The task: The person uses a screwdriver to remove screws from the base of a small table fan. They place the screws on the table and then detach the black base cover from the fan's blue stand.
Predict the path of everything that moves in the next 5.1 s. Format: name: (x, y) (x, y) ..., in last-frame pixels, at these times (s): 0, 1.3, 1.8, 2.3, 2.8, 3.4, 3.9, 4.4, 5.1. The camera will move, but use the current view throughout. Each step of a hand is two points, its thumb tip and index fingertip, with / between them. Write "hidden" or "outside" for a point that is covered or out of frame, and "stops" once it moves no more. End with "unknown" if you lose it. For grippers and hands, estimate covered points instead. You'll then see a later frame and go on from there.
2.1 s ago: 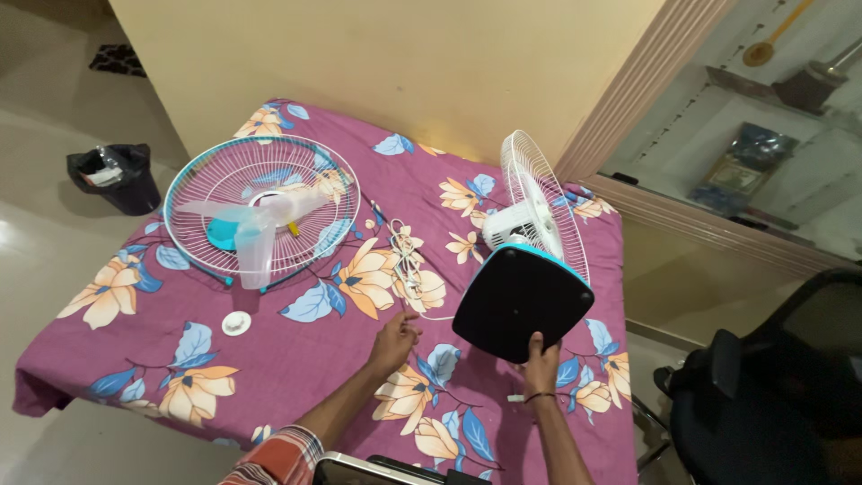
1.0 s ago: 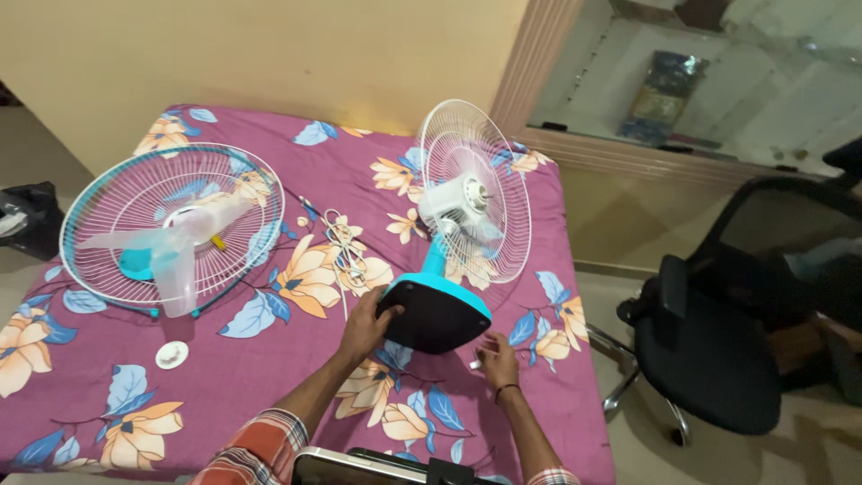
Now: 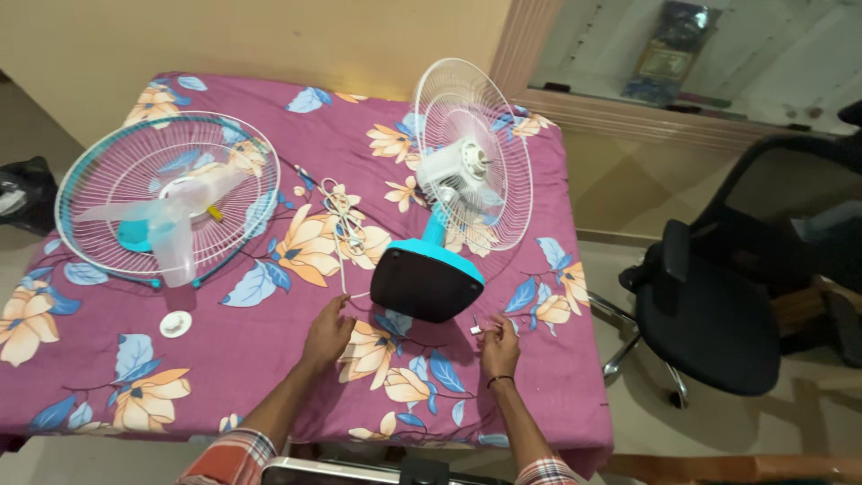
yellow-handled screwdriver: (214, 212) (214, 212) (214, 212) (214, 212) (222, 197) (234, 187) (255, 198) (267, 217) (299, 261)
translucent three-blade fan propeller: (170, 213) (170, 213) (170, 213) (194, 200) (196, 202) (175, 193) (163, 179) (149, 184) (138, 185)
left hand: (353, 316)/(346, 293) (283, 278)/(270, 254) (196, 239)/(187, 218) (183, 216)/(168, 192) (163, 217)/(139, 195) (218, 225)/(204, 205) (187, 223)/(169, 198) (178, 231)/(167, 212) (206, 243)/(193, 220)
right hand: (489, 327)/(490, 316) (353, 304)/(356, 305) (272, 239)/(276, 239) (263, 222)/(269, 217) (256, 221)/(266, 220) (280, 216)/(290, 212) (303, 230)/(311, 227) (309, 249)/(319, 245) (339, 284)/(342, 281)

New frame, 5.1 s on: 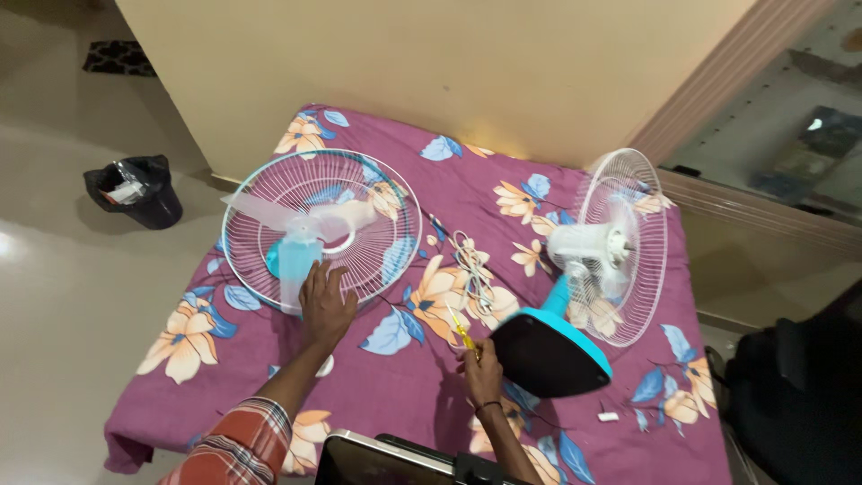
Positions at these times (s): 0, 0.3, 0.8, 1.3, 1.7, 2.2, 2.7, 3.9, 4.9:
table fan with blue stand and black base: (570, 283) (570, 283) (570, 283) (572, 288) (565, 279) (550, 265) (552, 265) (560, 266) (551, 270)
yellow-handled screwdriver: (465, 337) (499, 378) (606, 433) (663, 417) (626, 380) (617, 356) (636, 355) (656, 394) (630, 417)
left hand: (352, 293)/(344, 269) (400, 315)/(389, 292) (486, 329)/(485, 302) (542, 317)/(538, 288) (532, 326)/(524, 300) (506, 318)/(496, 295) (513, 322)/(503, 302) (578, 346)/(597, 316) (576, 347)/(585, 320)
right hand: (469, 349)/(469, 345) (499, 378)/(491, 366) (582, 409)/(581, 403) (615, 393)/(607, 393) (562, 363)/(592, 367) (560, 345)/(583, 346) (572, 346)/(596, 338) (596, 369)/(588, 369) (582, 391)/(578, 381)

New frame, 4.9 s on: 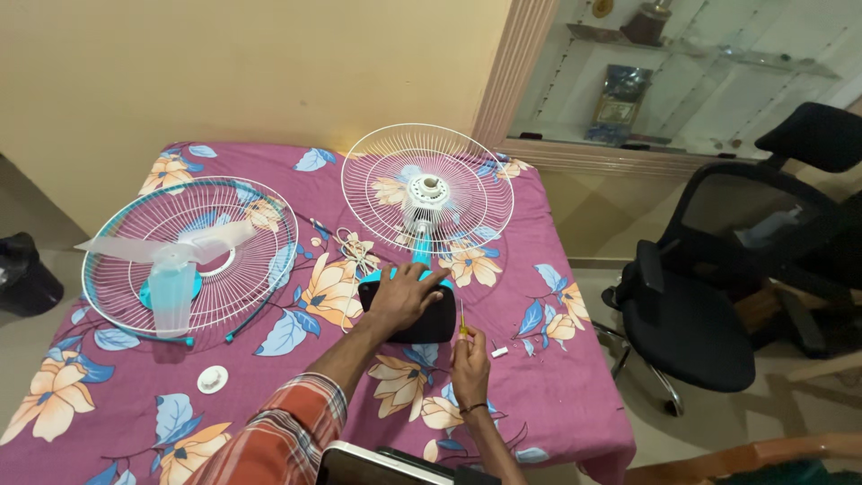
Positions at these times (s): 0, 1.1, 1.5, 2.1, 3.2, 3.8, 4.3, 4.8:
table fan with blue stand and black base: (422, 240) (428, 241) (433, 244) (434, 244) (433, 243) (432, 243) (427, 244) (436, 219)
yellow-handled screwdriver: (465, 329) (450, 320) (449, 320) (451, 321) (451, 323) (451, 324) (455, 322) (479, 289)
left hand: (441, 295)/(446, 271) (444, 295)/(447, 265) (438, 294)/(447, 264) (441, 295)/(449, 265) (441, 297)/(451, 265) (437, 302)/(449, 266) (402, 299)/(382, 279) (413, 234)/(386, 209)
right hand: (461, 336)/(460, 329) (453, 332)/(444, 326) (451, 330)/(441, 326) (453, 334)/(440, 329) (459, 329)/(438, 328) (459, 332)/(439, 325) (465, 334)/(450, 326) (485, 301)/(477, 303)

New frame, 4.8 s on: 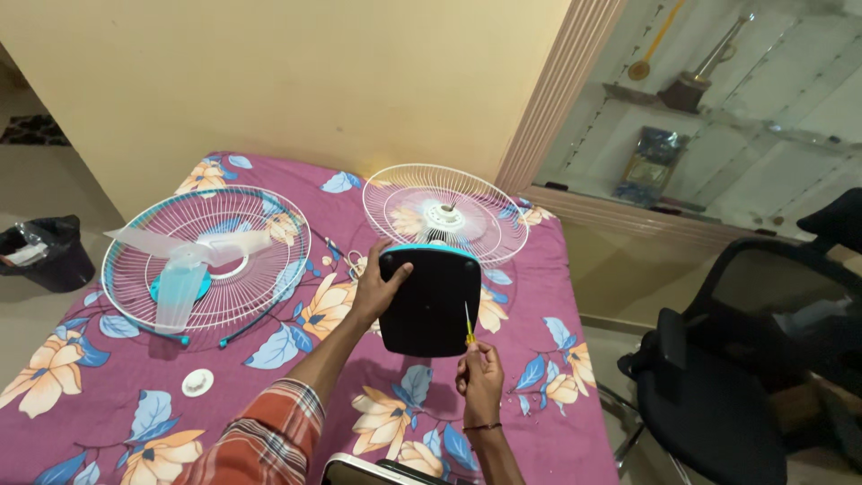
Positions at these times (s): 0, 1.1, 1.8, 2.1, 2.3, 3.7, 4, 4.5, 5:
table fan with blue stand and black base: (436, 256) (435, 267) (431, 274) (433, 273) (429, 271) (430, 272) (429, 270) stops
yellow-handled screwdriver: (470, 333) (471, 324) (479, 328) (461, 312) (455, 306) (434, 319) (432, 316) (428, 313) (430, 307)
left hand: (411, 267)/(389, 240) (411, 286)/(394, 256) (440, 302)/(433, 272) (448, 291)/(439, 265) (449, 286)/(441, 263) (433, 295)/(422, 280) (433, 293)/(423, 274) (432, 289)/(423, 270) (434, 285)/(421, 270)
right hand: (474, 346)/(467, 346) (460, 330)/(464, 334) (475, 335)/(480, 323) (462, 325)/(461, 315) (459, 316)/(449, 308) (442, 328)/(433, 323) (439, 324)/(428, 321) (437, 320)/(420, 322) (436, 309)/(428, 310)

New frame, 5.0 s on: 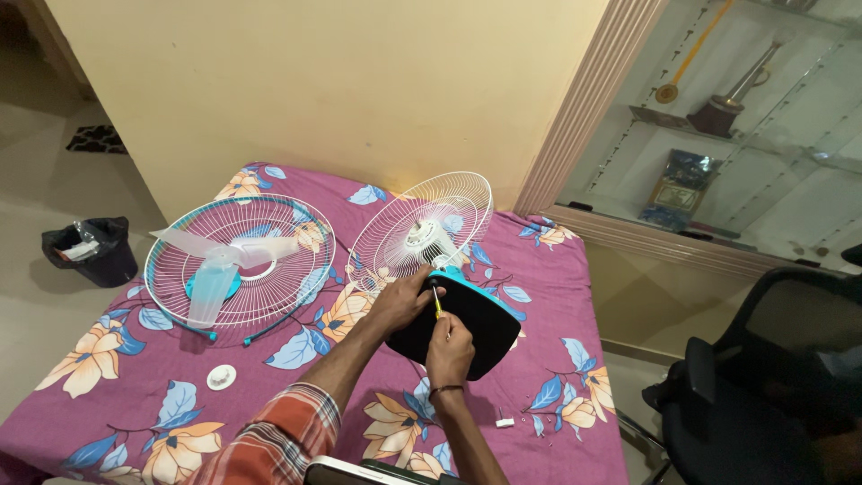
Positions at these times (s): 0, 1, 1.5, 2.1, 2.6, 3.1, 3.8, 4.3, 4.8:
yellow-handled screwdriver: (439, 311) (441, 297) (450, 303) (446, 313) (447, 303) (450, 292) (453, 309) stops
right hand: (445, 313)/(438, 315) (439, 305)/(450, 303) (453, 307)/(452, 307) (455, 316)/(437, 313) (451, 309)/(438, 312) (451, 297)/(457, 299) (459, 313)/(445, 313) (456, 313)/(438, 310) (457, 311)/(438, 308)

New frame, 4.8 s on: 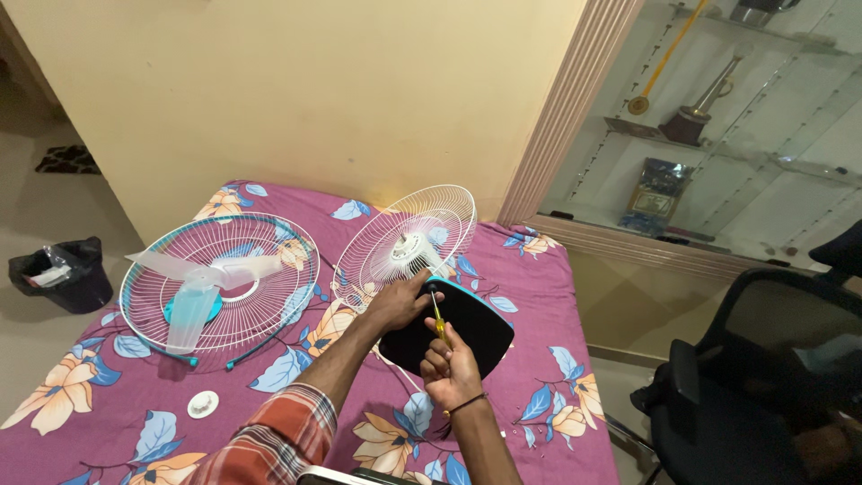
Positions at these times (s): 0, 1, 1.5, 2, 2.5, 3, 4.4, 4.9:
yellow-handled screwdriver: (439, 323) (443, 308) (441, 301) (449, 321) (444, 324) (443, 321) (436, 298) (449, 313)
right hand: (449, 324)/(430, 322) (452, 311)/(443, 322) (451, 321)/(450, 295) (456, 322)/(439, 324) (453, 322)/(431, 321) (452, 319)/(431, 321) (438, 316)/(442, 296) (448, 317)/(453, 306)

